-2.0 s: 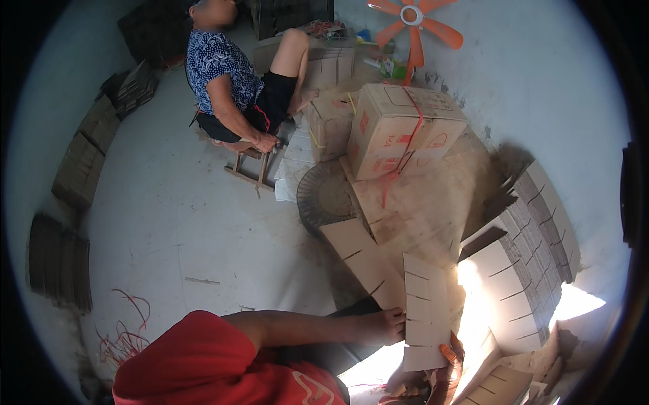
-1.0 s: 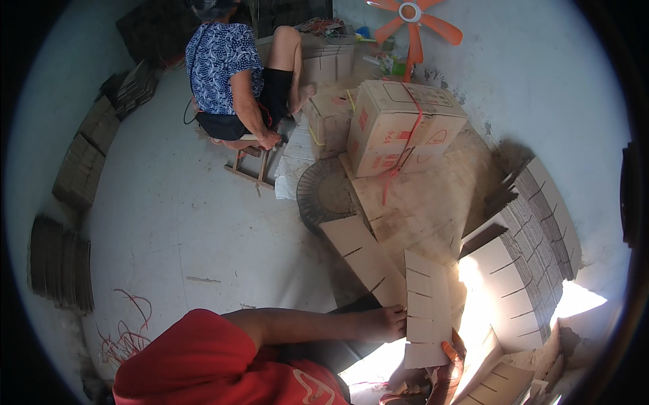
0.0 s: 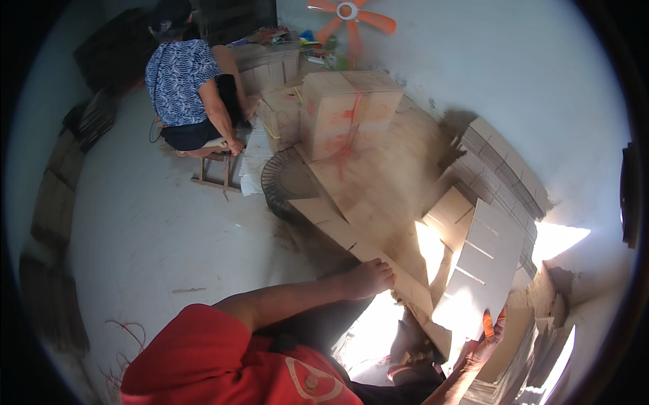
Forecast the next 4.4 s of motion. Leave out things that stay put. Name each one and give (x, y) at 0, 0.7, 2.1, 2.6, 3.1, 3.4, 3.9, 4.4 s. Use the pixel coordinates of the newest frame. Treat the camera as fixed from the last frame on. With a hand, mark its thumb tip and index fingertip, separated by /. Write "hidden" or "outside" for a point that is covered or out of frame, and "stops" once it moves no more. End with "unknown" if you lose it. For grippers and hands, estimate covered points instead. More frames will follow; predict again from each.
short slotted cardboard divider: (482, 271) (522, 313) (504, 306) (494, 311) (524, 309) (528, 306) (530, 304) (529, 312)
long slotted cardboard strip: (367, 258) (417, 275) (427, 288) (442, 294) (456, 310) (459, 312) stops
left hand: (383, 286)/(386, 283) (438, 293)/(438, 292) (459, 317)/(461, 317) (461, 338)/(466, 334) (497, 265)/(506, 254) (504, 256)/(512, 251) (503, 250)/(507, 250) (499, 253)/(513, 253)
right hand: (489, 317)/(499, 302) (500, 355)/(528, 350) (481, 341)/(508, 333) (471, 344)/(501, 333) (491, 342)/(521, 338) (490, 347)/(520, 338) (494, 346)/(524, 337) (499, 342)/(527, 339)

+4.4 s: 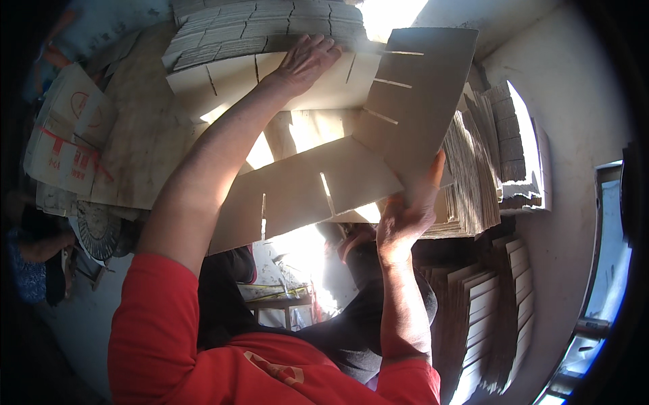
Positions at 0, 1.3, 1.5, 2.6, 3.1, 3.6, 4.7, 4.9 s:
short slotted cardboard divider: (416, 111) (401, 110) (399, 113) (396, 107) (387, 104) (386, 104) (385, 110) (381, 109)
long slotted cardboard strip: (298, 191) (298, 198) (297, 198) (310, 209) (300, 211) (300, 213) (298, 205) (299, 206)
long slotted cardboard strip: (264, 81) (267, 116) (267, 123) (308, 173) (293, 178) (293, 181) (296, 178) (296, 174)
long slotted cardboard strip: hidden (264, 78) (264, 78) (262, 78) (259, 87) (258, 84) (293, 144) (293, 139)
left hand: (316, 66)/(335, 51) (321, 101)/(330, 100) (331, 115)/(333, 115) (312, 60)/(323, 47) (318, 68)/(321, 69) (319, 69)/(324, 66) (326, 64)/(328, 38) (308, 59)/(318, 43)
right hand: (402, 180)/(447, 153) (402, 184)/(433, 148) (403, 183)/(430, 147) (396, 188)/(427, 154) (390, 189)/(421, 153) (391, 191)/(420, 153) (385, 196)/(409, 157) (384, 193)/(408, 154)

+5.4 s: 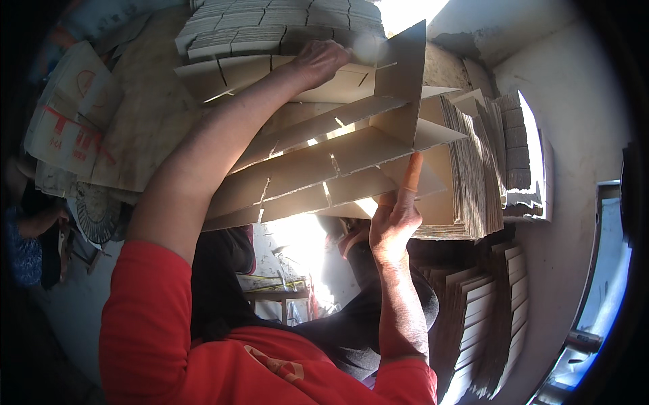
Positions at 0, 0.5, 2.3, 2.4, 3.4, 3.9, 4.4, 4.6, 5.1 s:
short slotted cardboard divider: (398, 111) (383, 118) (371, 128) (372, 130) (374, 134) (375, 141) (377, 145) (380, 163) (382, 160)
long slotted cardboard strip: (306, 199) (301, 191) (297, 196) (296, 199) (290, 198) (274, 194) (271, 182) (272, 194) (275, 186)
long slotted cardboard strip: (309, 168) (306, 161) (300, 164) (299, 166) (296, 158) (274, 161) (272, 148) (275, 161) (275, 153)
long slotted cardboard strip: (306, 132) (302, 132) (300, 130) (299, 131) (291, 126) (270, 122) (267, 107) (274, 116) (276, 134)
long slotted cardboard strip: (272, 76) (272, 81) (275, 113) (274, 115) (287, 90) (266, 83) (260, 76) (267, 87) (269, 89)
short slotted cardboard divider: hidden (429, 166) (429, 166) (429, 166) (429, 166) (429, 166) (429, 166) (444, 169) (511, 171)
left hand: (331, 59)/(338, 58) (333, 72)/(342, 70) (316, 88)/(321, 88) (316, 87)/(320, 87) (316, 87)/(324, 74) (198, 131)/(203, 104) (184, 112)/(189, 93) (223, 160)/(228, 131) (226, 132)/(240, 116)
right hand: (395, 193)/(422, 154) (387, 192)/(409, 153) (383, 190)/(398, 150) (384, 191)/(398, 150) (388, 194)/(396, 153) (395, 186)/(403, 149) (445, 183)/(465, 172) (467, 184)/(480, 181) (518, 179)/(546, 161)

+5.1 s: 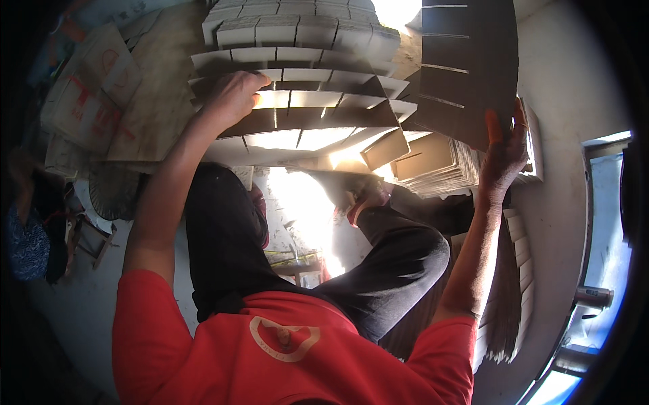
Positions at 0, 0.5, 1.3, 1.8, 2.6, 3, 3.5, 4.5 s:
short slotted cardboard divider: (384, 115) (368, 118) (359, 107) (361, 106) (364, 103) (365, 103) (365, 102) (375, 162)
long slotted cardboard strip: (294, 142) (282, 145) (275, 142) (276, 143) stops
long slotted cardboard strip: (294, 113) (262, 105) (258, 101) (255, 102) (259, 100) (258, 100) (260, 100) (278, 99)
long slotted cardboard strip: (294, 98) (250, 81) (250, 74) (247, 76) (250, 75) (250, 75) (250, 75) (275, 76)
long slotted cardboard strip: (289, 61) (248, 53) (246, 51) (242, 53) (245, 51) (245, 51) (245, 51) (272, 54)
short slotted cardboard divider: (469, 69) (441, 69) (413, 66) (416, 64) (419, 61) (417, 60) (417, 60) (435, 87)
left hand: (252, 95)/(264, 83) (231, 192)/(214, 159) (233, 173)/(204, 138) (236, 173)/(206, 138) (234, 172)/(203, 138) (231, 172)/(196, 136) (226, 172)/(200, 138) (223, 167)/(202, 140)
right hand: (495, 112)/(516, 98) (469, 133)/(458, 119) (441, 116)/(437, 103) (447, 116)/(441, 105) (449, 118)/(446, 107) (445, 117)/(443, 105) (445, 118)/(444, 106) (464, 134)/(485, 106)

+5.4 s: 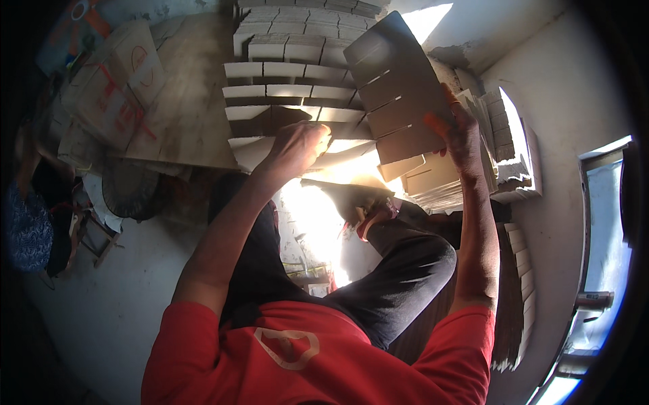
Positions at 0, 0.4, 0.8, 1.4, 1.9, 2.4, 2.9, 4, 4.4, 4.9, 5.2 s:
short slotted cardboard divider: (402, 166) (400, 163) (400, 163) (393, 163) (405, 134) (407, 135) (404, 133) (402, 133) stops
long slotted cardboard strip: (309, 154) (302, 152) (298, 150) (298, 150) (331, 146) (327, 145) stops
long slotted cardboard strip: (307, 114) (303, 114) (300, 112) (299, 113) (329, 116) (325, 115) (322, 115) stops
long slotted cardboard strip: (304, 92) (301, 92) (298, 91) (296, 90) (323, 93) (323, 93) (317, 93) stops
long slotted cardboard strip: (303, 71) (299, 70) (297, 70) (293, 72) (320, 75) (319, 75) (312, 75) stops
short slotted cardboard divider: (399, 89) (397, 88) (392, 89) (364, 103) (365, 126) stops
short slotted cardboard divider: hidden hidden hidden (435, 136) (435, 136) (437, 142) (446, 131) (435, 135) (441, 132) (447, 129) (456, 98)
left hand: (320, 144)/(324, 133) (338, 141)/(335, 143) (331, 144)/(337, 138) (331, 141)/(338, 136) (331, 141)/(332, 121) (307, 136)/(312, 118) (308, 136)/(308, 119) stops
right hand: (429, 118)/(441, 86) (426, 117)/(435, 84) (422, 116)/(429, 82) (385, 136)/(385, 92) (449, 148)/(463, 139) (452, 152)/(463, 156) (480, 141)/(477, 149) (457, 139)/(466, 150) (465, 140)/(470, 150) (476, 137)/(481, 144) (488, 116)/(500, 117)

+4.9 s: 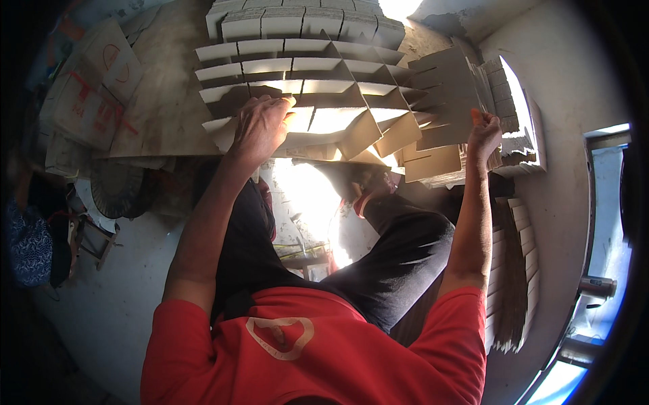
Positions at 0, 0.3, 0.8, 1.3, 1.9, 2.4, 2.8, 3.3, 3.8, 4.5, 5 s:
short slotted cardboard divider: (394, 103) (390, 101) (356, 140) (356, 142) (354, 141) (355, 141) (354, 142) (355, 145) (354, 145) (380, 95) (392, 104)
long slotted cardboard strip: (308, 122) (306, 123) (287, 121) (286, 122) (285, 123) (286, 124) (286, 123) (283, 123) (283, 121) (286, 123) (304, 121)
long slotted cardboard strip: (302, 88) (297, 89) (276, 87) (275, 87) (274, 86) (273, 87) (271, 84) (279, 91) (279, 91) (286, 89) (299, 90)
long slotted cardboard strip: (295, 66) (290, 66) (269, 65) (266, 66) (265, 65) (264, 64) (263, 64) (264, 65) (265, 65) (279, 68) (293, 66)
long slotted cardboard strip: (289, 47) (283, 47) (263, 47) (258, 47) (256, 46) (256, 46) (255, 46) (255, 47) (255, 48) (271, 49) (286, 48)
short slotted cardboard divider: (354, 99) (350, 99) hidden hidden hidden hidden hidden hidden hidden (336, 79) (352, 101)
short slotted cardboard divider: (444, 98) (453, 62) (324, 51) (309, 57) (305, 57) (308, 57) (303, 57) (300, 59) (291, 72) (288, 103) (302, 103)
left hand: (293, 116)/(293, 99) (290, 118)/(287, 98) (268, 117)/(282, 108) (273, 116)/(282, 111) (271, 115)/(283, 111) (273, 116)/(284, 110) (283, 113)/(291, 100) (263, 91)/(274, 82) (265, 88)/(274, 82) (271, 94)/(273, 76) (246, 119)/(239, 97)
right hand: (477, 107)/(482, 115) (490, 85)/(503, 86) (397, 54)/(409, 40) (373, 63)/(393, 38) (372, 71)/(386, 41) (370, 77)/(387, 51) (369, 86)/(388, 56) (367, 85)/(388, 56) (339, 96)/(348, 65) (324, 121)/(330, 90) (446, 139)/(462, 129)

